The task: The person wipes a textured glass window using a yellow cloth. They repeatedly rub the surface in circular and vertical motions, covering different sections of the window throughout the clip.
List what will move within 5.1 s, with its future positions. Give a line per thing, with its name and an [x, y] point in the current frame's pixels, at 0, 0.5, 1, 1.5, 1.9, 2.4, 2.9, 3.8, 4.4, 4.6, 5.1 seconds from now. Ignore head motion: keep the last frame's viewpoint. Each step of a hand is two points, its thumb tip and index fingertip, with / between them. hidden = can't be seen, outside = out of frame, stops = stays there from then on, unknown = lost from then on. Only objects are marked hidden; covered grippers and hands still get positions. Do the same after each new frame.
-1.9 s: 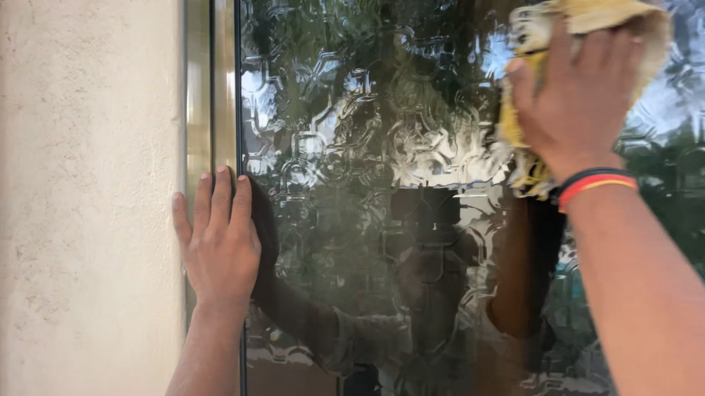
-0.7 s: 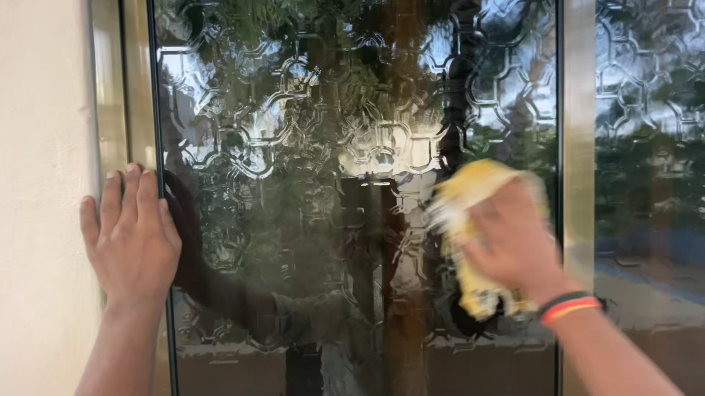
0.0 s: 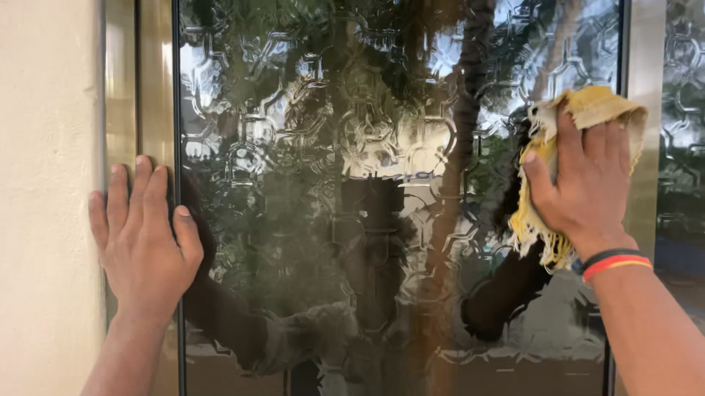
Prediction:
yellow and white fringed cloth: [573, 165] [381, 132] [250, 324] [461, 341] [511, 210] [476, 231] [485, 278] [495, 294] [554, 195] [532, 162] [284, 265]
left hand: [179, 212]/[159, 175] [181, 213]/[165, 174] [178, 218]/[165, 182] [180, 222]/[169, 188] [188, 228]/[177, 192] [191, 230]/[182, 200] [182, 250]/[172, 225] [175, 258]/[162, 227] [181, 266]/[169, 227] [180, 268]/[169, 229] [168, 269]/[155, 228]
right hand: [531, 160]/[567, 118] [337, 119]/[375, 77] [213, 343]/[227, 308] [463, 358]/[459, 325] [475, 203]/[494, 151] [441, 218]/[465, 174] [451, 273]/[466, 236] [461, 285]/[479, 247] [510, 186]/[536, 141] [484, 146]/[518, 100] [243, 274]/[266, 232]

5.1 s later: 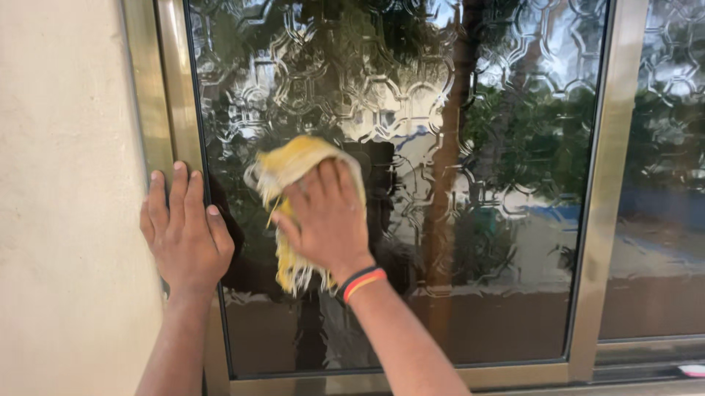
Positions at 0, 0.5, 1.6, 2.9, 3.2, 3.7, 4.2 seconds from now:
yellow and white fringed cloth: [310, 207] [290, 312] [405, 256] [538, 193] [527, 221] [532, 236] [537, 224]
left hand: [210, 209]/[195, 174] [205, 214]/[186, 177] [228, 214]/[198, 177] [224, 217]/[195, 183] [219, 259]/[191, 231] [222, 313]/[198, 283] [224, 313]/[201, 283]
right hand: [276, 214]/[292, 177] [266, 324]/[272, 295] [396, 276]/[385, 250] [504, 185]/[532, 152] [497, 209]/[521, 179] [501, 227]/[525, 197] [503, 220]/[522, 184]

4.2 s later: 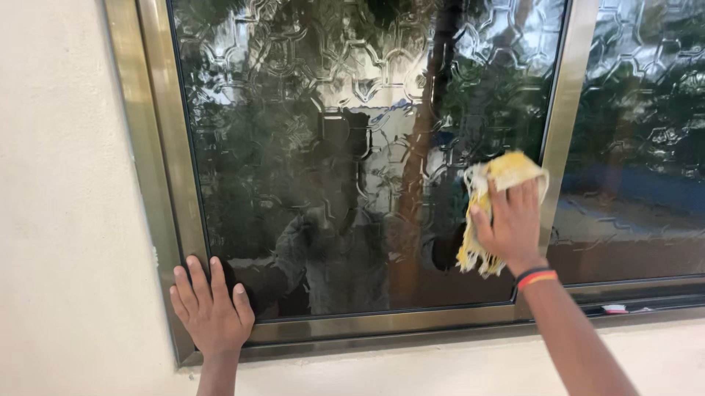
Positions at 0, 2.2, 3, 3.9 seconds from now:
yellow and white fringed cloth: [501, 209] [472, 55] hidden [489, 65]
left hand: [237, 285]/[214, 260] [248, 202]/[228, 172] [221, 111]/[210, 84] [219, 109]/[207, 83]
right hand: [474, 205]/[491, 174] [436, 27]/outside unknown

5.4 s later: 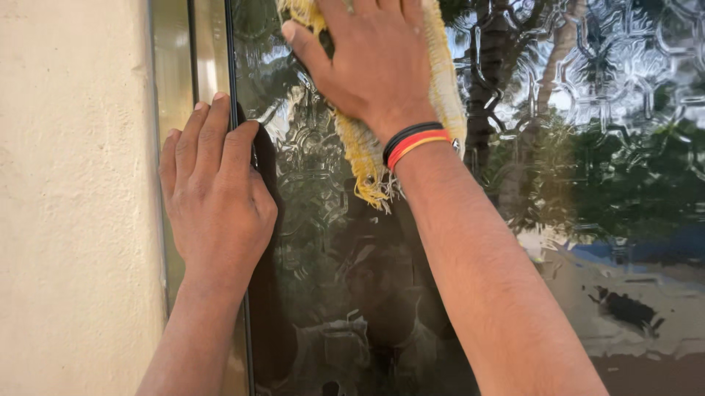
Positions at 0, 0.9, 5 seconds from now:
yellow and white fringed cloth: [386, 77] [663, 102] [347, 135]
left hand: [241, 169]/[249, 125] [233, 168]/[238, 132] [217, 175]/[236, 148]
right hand: [295, 31]/outside [625, 79]/[657, 30] [266, 116]/[280, 63]

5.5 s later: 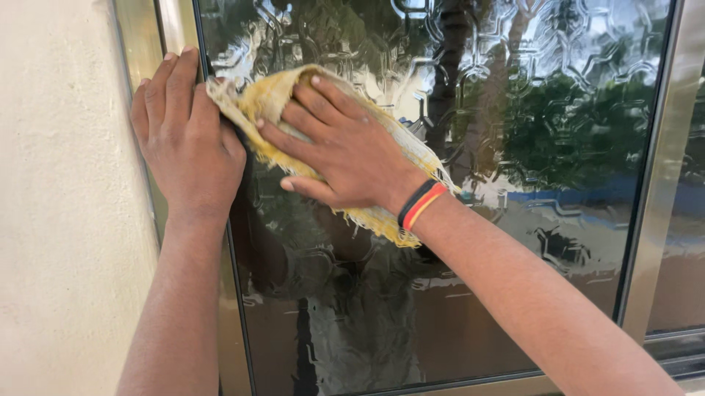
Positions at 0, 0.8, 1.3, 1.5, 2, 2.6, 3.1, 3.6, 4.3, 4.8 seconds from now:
yellow and white fringed cloth: [331, 148] [581, 84] [564, 34] [489, 27] [372, 100] [512, 211] [584, 76] [470, 134] [293, 225] [361, 277]
left hand: [206, 115]/[212, 93] [208, 122]/[224, 100] [212, 112]/[223, 91] [213, 114]/[225, 93] [211, 114]/[227, 92] [209, 119]/[225, 98] [215, 119]/[231, 98] [218, 118]/[233, 97] [217, 119]/[227, 104] [214, 162]/[219, 140]
right hand: [283, 184]/[261, 119] [564, 78]/[588, 18] [574, 14]/outside outside [341, 97]/[349, 31] [484, 216]/[489, 164] [572, 56]/[598, 15] unknown

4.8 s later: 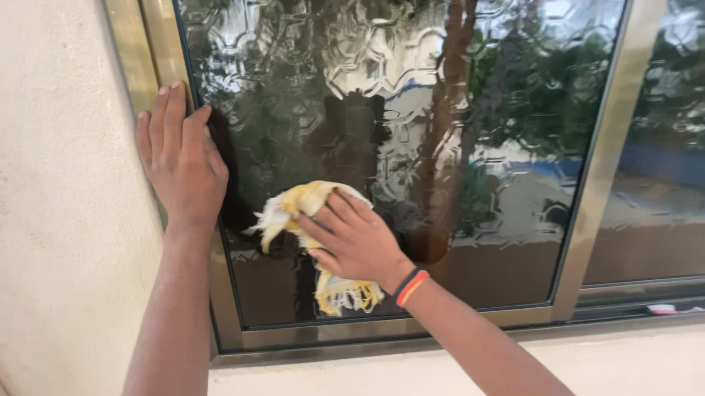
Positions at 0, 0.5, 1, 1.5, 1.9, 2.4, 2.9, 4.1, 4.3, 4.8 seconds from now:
yellow and white fringed cloth: [328, 240] [536, 221] [545, 144] [420, 58] [338, 154] [384, 288] [523, 152] [244, 232] [266, 252] [441, 164]
left hand: [202, 139]/[205, 119] [206, 187]/[203, 159] [206, 208]/[196, 175] [217, 213]/[193, 183] [208, 212]/[189, 181] [203, 210]/[186, 178] [201, 209]/[183, 175] [206, 216]/[184, 178] [208, 212]/[182, 179] [196, 212]/[177, 180]
right hand: [312, 253]/[299, 213] [500, 213]/[520, 182] [511, 122]/[557, 83] [383, 36]/outside [297, 152]/[307, 107] [369, 297]/[352, 265] [483, 152]/[506, 115] [221, 230]/[210, 194] [249, 262]/[232, 227] [413, 170]/[416, 119]

